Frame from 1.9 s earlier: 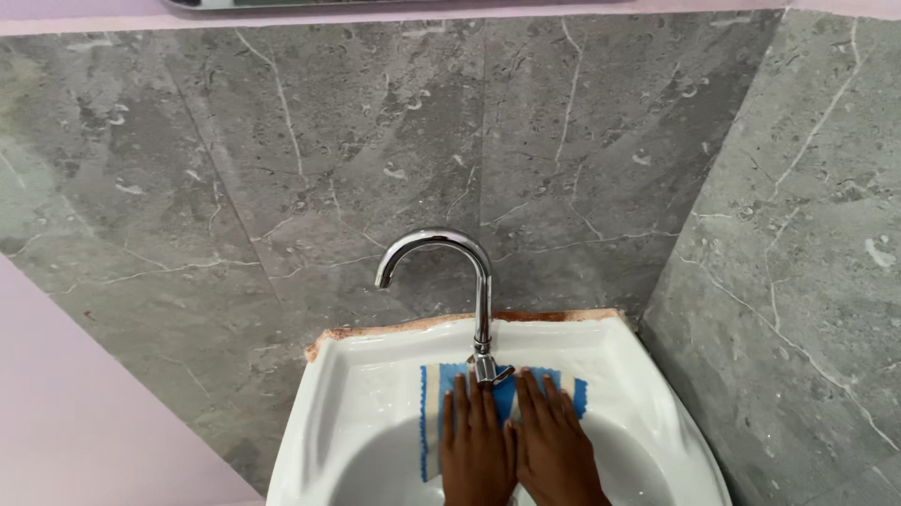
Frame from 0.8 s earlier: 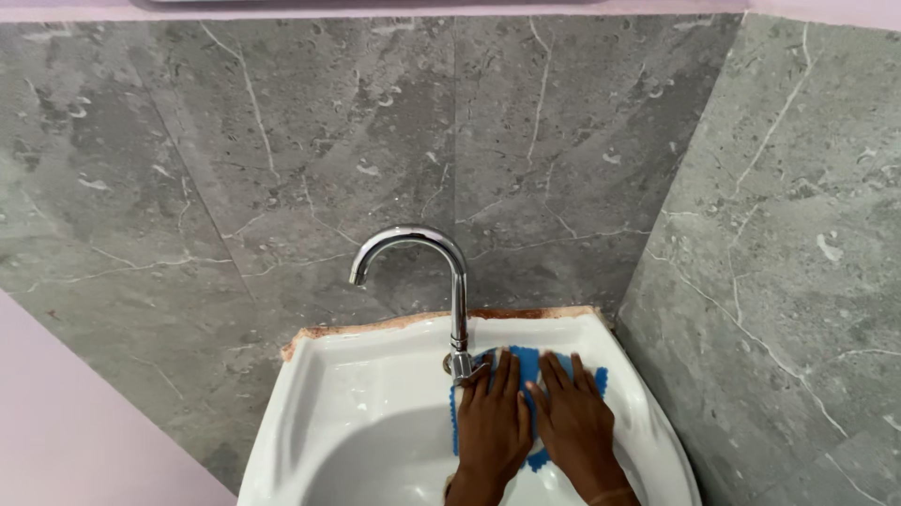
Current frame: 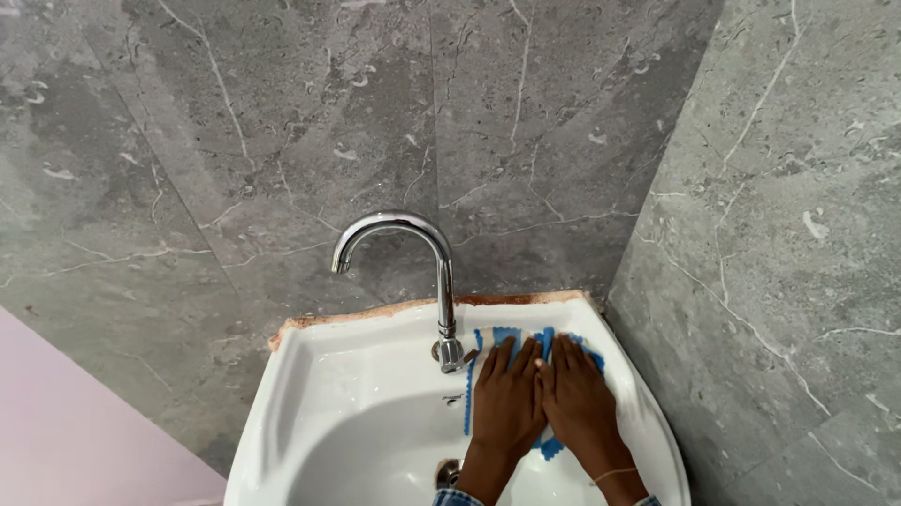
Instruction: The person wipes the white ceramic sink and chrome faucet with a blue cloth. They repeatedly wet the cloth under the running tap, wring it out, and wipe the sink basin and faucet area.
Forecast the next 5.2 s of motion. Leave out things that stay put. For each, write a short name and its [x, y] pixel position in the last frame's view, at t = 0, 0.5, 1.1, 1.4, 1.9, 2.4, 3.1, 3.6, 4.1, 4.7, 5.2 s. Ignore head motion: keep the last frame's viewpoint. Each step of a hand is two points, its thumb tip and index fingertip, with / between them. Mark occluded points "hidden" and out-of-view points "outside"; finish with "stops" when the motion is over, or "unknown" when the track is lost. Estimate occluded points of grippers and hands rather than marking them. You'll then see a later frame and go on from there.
blue and white striped cloth: [535, 382] [532, 395] [532, 373] [521, 366] [519, 364] [516, 367] [502, 369] [497, 367] [500, 366] [498, 379] [456, 406]
left hand: [539, 374]/[537, 348] [562, 393]/[540, 353] [552, 371]/[529, 327] [528, 353]/[506, 317] [531, 354]/[506, 314] [532, 363]/[514, 320] [511, 371]/[483, 328] [520, 372]/[507, 324] [520, 365]/[485, 322] [522, 387]/[503, 346] [479, 412]/[453, 371]
right hand: [542, 366]/[558, 340] [544, 368]/[551, 351] [533, 355]/[543, 323] [521, 342]/[535, 307] [519, 343]/[533, 307] [514, 345]/[523, 317] [488, 356]/[481, 322] [492, 346]/[513, 319] [486, 358]/[491, 324] [501, 372]/[512, 348] [461, 403]/[465, 368]

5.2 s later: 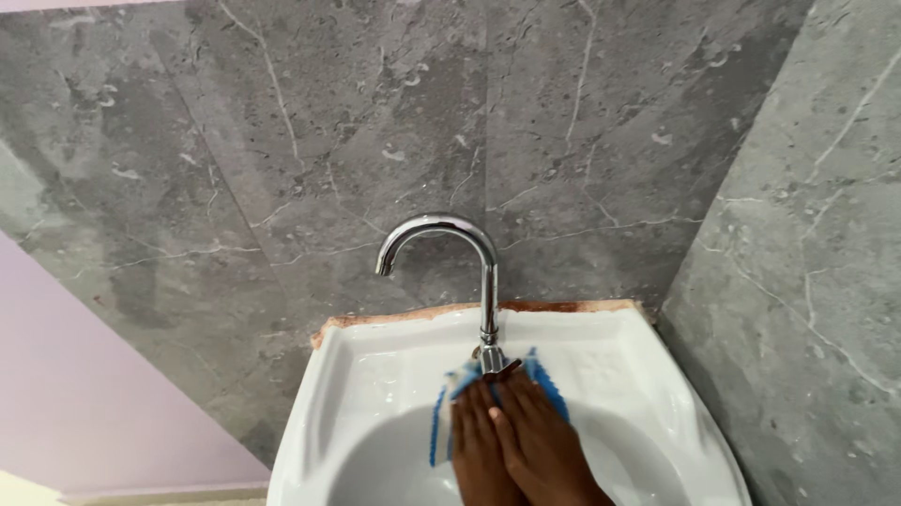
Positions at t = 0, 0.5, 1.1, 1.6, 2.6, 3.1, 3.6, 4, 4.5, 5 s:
blue and white striped cloth: [497, 408] [406, 391] [439, 384] [420, 381] [404, 381] [440, 384] [465, 392] [491, 417] [491, 410] [486, 406]
left hand: [520, 415]/[494, 371] [420, 398]/[388, 361] [454, 400]/[446, 350] [443, 386]/[420, 349] [426, 391]/[405, 353] [463, 404]/[463, 362] [471, 421]/[470, 378] [513, 424]/[506, 374] [509, 416]/[476, 377] [474, 420]/[449, 375]
right hand: [503, 405]/[506, 369] [398, 388]/[402, 361] [415, 390]/[450, 350] [417, 384]/[433, 349] [400, 385]/[420, 354] [428, 398]/[463, 370] [473, 431]/[482, 378] [518, 419]/[525, 368] [517, 419]/[501, 364] [518, 404]/[514, 355]

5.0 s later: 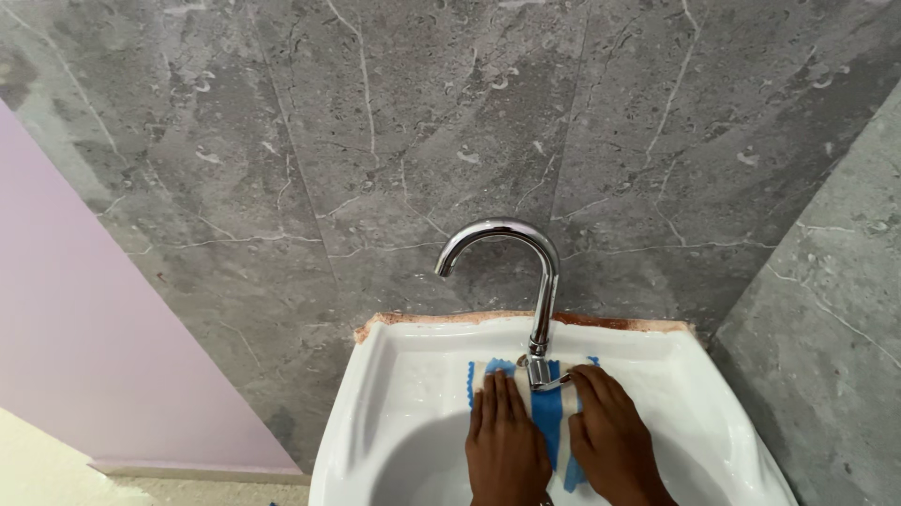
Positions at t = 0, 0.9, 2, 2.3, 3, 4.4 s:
left hand: [528, 428]/[504, 380] [542, 405]/[525, 363] stops
right hand: [576, 417]/[575, 366] [563, 407]/[555, 391] [566, 407]/[562, 396] [565, 408]/[561, 393] [565, 407]/[563, 406] [564, 405]/[560, 388]

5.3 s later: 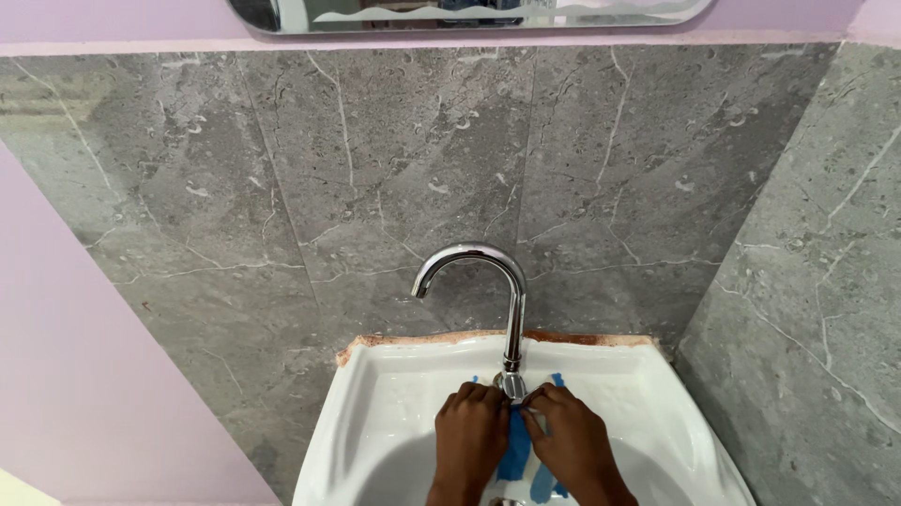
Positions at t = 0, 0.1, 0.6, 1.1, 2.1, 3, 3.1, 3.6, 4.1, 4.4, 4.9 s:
blue and white striped cloth: [517, 441] [515, 444] [525, 421] [527, 424] [508, 429] [535, 423] [534, 422] [536, 423] [501, 430] stops
left hand: [503, 404]/[500, 407] [506, 413]/[502, 407] [499, 390]/[493, 375] [520, 403]/[521, 389] [498, 399]/[501, 391] [526, 404]/[530, 384] [525, 403]/[531, 384] [525, 402]/[531, 385] [478, 411]/[492, 392] [480, 408]/[491, 394] [488, 407]/[498, 392]
right hand: [525, 415]/[525, 403] [530, 417]/[537, 412] [545, 379]/[549, 365] [539, 401]/[531, 390] [497, 392]/[493, 386] [546, 391]/[539, 396] [546, 390]/[539, 394] [547, 393]/[539, 394] [491, 398]/[490, 380] [491, 397]/[489, 378] [498, 396]/[492, 380]

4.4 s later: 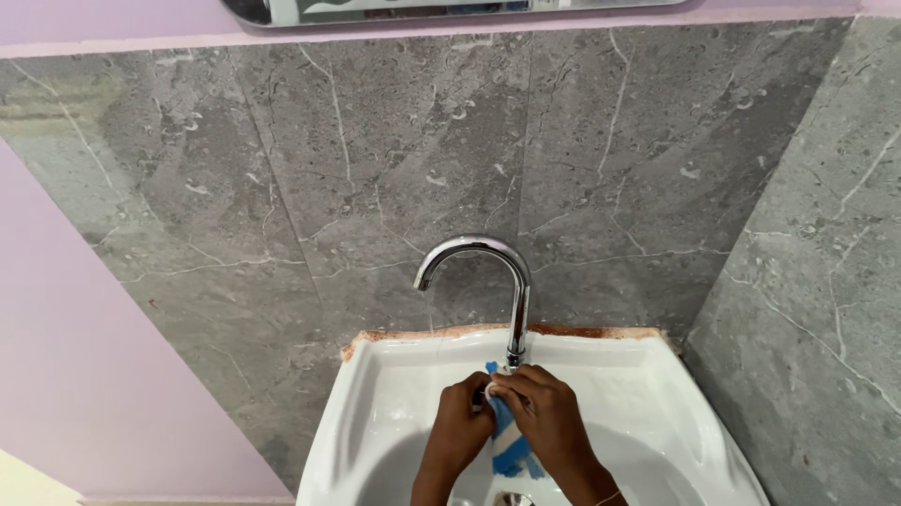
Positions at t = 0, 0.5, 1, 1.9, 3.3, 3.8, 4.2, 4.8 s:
blue and white striped cloth: [507, 427] [509, 424] [512, 426] [512, 424] [544, 419] stops
left hand: [485, 403]/[496, 389] [493, 403]/[503, 387] [495, 406]/[497, 401] [497, 399]/[499, 395] [534, 397]/[537, 391] stops
right hand: [496, 392]/[495, 373] [504, 391]/[497, 375] [505, 390]/[499, 378] [513, 381]/[510, 374] [559, 403]/[543, 381] [564, 409]/[542, 378] [560, 402]/[545, 379] [555, 400]/[543, 381]

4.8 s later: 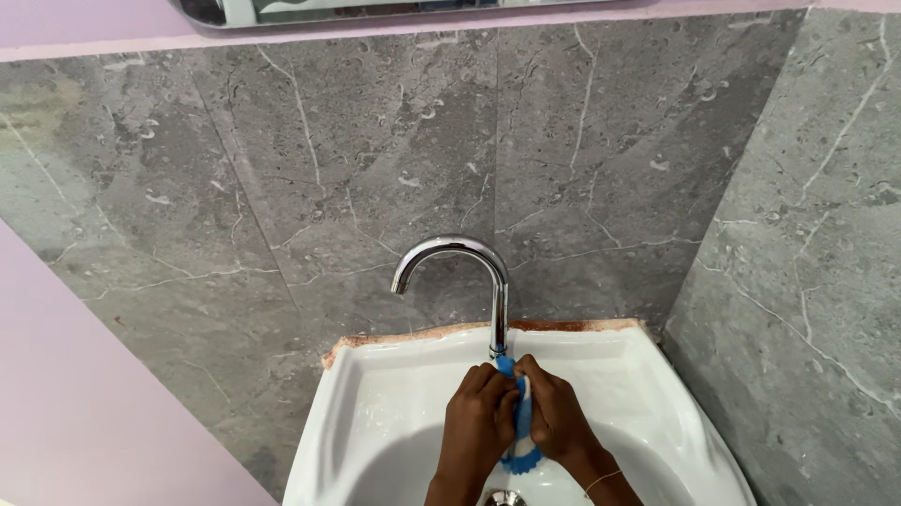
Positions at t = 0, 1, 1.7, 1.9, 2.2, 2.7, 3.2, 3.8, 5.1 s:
blue and white striped cloth: [521, 416] [514, 402] [505, 402] [502, 404] [496, 398] [489, 394] [519, 406] [556, 475] [451, 430]
left hand: [510, 396]/[513, 387] [510, 387]/[492, 375] [496, 382]/[484, 384] [488, 381]/[479, 383] [477, 377]/[475, 379] [469, 378]/[465, 377] [497, 379]/[486, 361] outside/[527, 503] [425, 382]/[420, 372]
right hand: [530, 397]/[518, 378] [510, 367]/[499, 372] [508, 362]/[492, 362] [504, 367]/[496, 368] [499, 376]/[495, 379] [499, 377]/[490, 386] [540, 375]/[535, 356] [541, 458]/[539, 440] [484, 413]/[478, 409]

